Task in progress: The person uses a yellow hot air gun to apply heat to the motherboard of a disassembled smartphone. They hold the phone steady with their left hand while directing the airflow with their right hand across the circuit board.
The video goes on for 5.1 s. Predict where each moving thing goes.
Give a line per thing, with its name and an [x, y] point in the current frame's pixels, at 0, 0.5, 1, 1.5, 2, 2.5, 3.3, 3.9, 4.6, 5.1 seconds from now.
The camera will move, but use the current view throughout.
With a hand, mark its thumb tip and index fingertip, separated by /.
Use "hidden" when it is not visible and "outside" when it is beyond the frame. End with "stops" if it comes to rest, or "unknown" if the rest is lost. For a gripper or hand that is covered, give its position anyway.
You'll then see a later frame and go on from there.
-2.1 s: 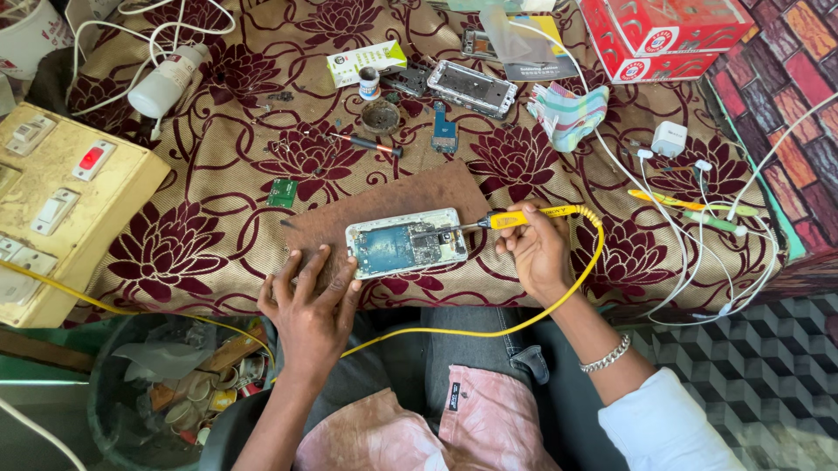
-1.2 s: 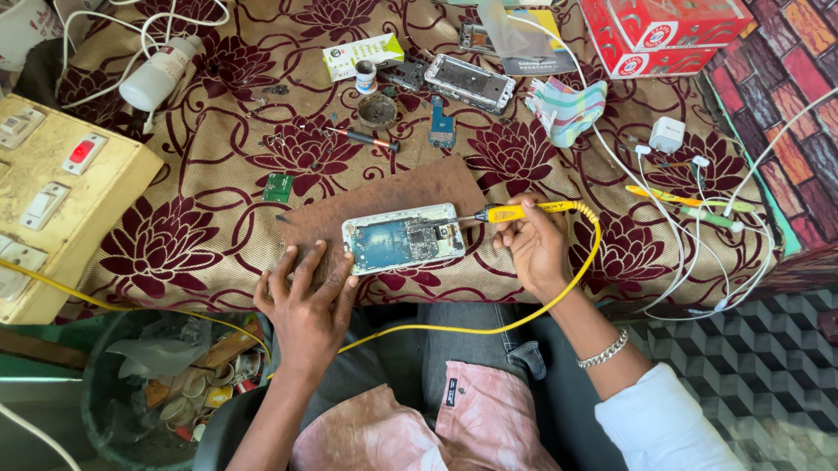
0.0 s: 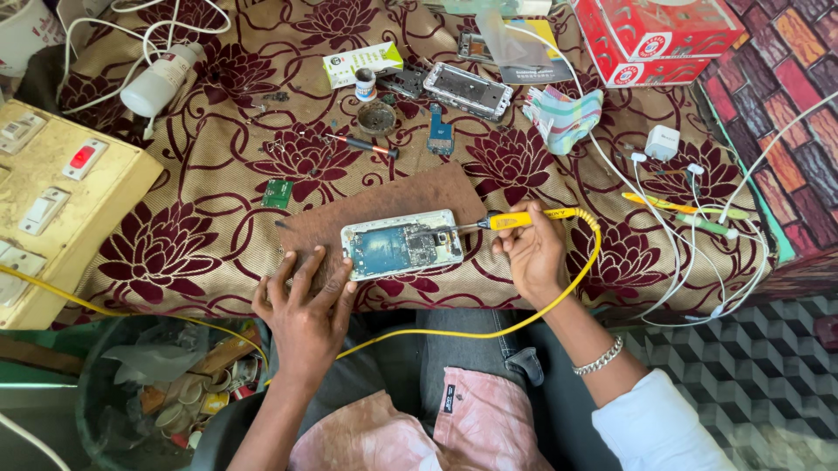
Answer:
left hand: [352, 284]/[347, 262] [351, 285]/[346, 260] [351, 286]/[343, 264] [351, 286]/[345, 265] [352, 286]/[344, 263] [310, 303]/[328, 278] [310, 318]/[323, 323] [320, 301]/[321, 307] [270, 292]/[270, 262] [273, 277]/[250, 253]

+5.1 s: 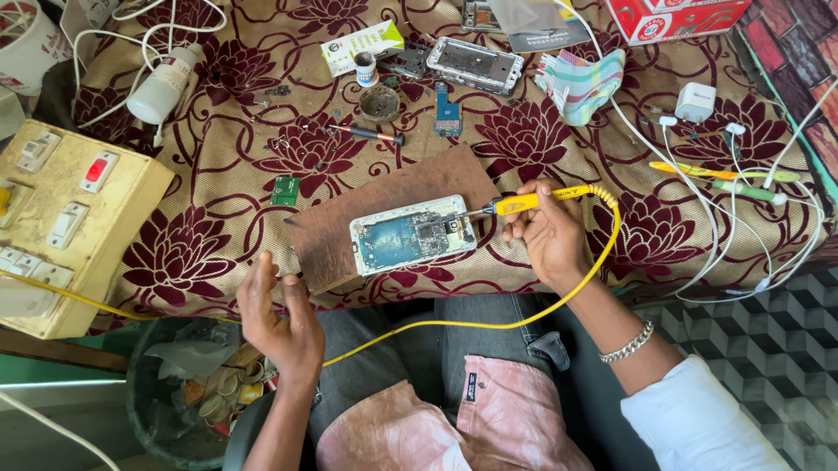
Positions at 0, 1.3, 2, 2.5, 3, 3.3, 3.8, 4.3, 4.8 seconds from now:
yellow soldering iron: [516, 204] [518, 202] [518, 200] [516, 201] [517, 200] [517, 200] [515, 201] [525, 194] [531, 195]
left hand: [286, 274]/[261, 252] [301, 289]/[306, 284] [367, 284]/[366, 265] stops
right hand: [547, 185]/[524, 195] [549, 185]/[526, 192] [551, 183]/[526, 192] [548, 184]/[522, 193] [551, 183]/[521, 193] [553, 183]/[521, 194] [551, 183]/[521, 195] [564, 178]/[530, 187] [572, 177]/[538, 189]

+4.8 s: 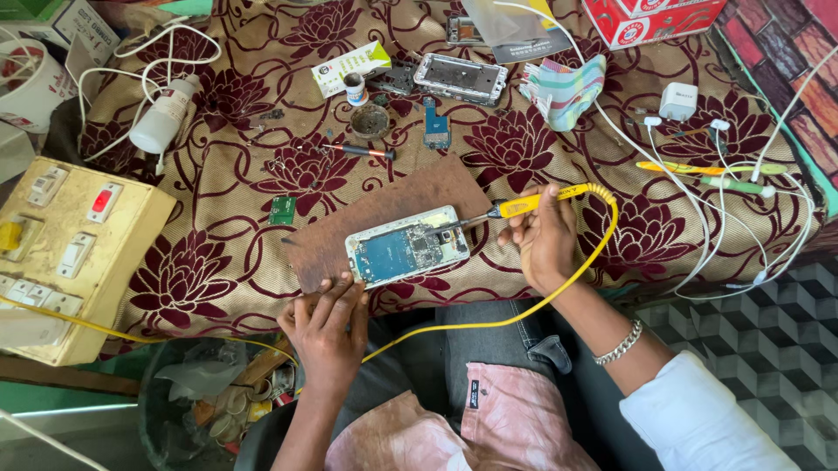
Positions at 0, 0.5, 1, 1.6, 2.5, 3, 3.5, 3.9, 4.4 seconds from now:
right hand: [558, 185]/[526, 199] [552, 189]/[526, 202] [538, 194]/[522, 206] [542, 186]/[521, 201] [541, 185]/[521, 201] [533, 189]/[516, 201] [529, 189]/[516, 203] [544, 184]/[527, 198] [537, 187]/[525, 201]

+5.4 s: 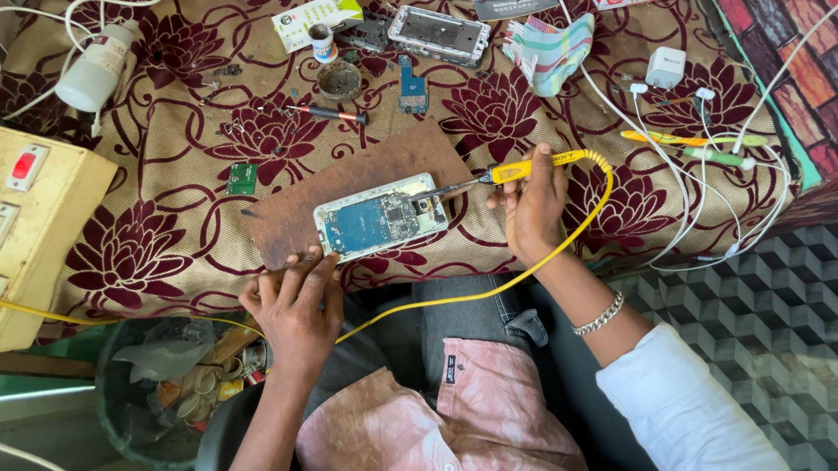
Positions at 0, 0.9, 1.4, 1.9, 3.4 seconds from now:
yellow soldering iron: [512, 171] [510, 178] [501, 176] [498, 174] [493, 178]
right hand: [548, 148]/[525, 162] [535, 154]/[522, 166] [527, 149]/[513, 167] [531, 149]/[511, 166] [513, 155]/[507, 166]

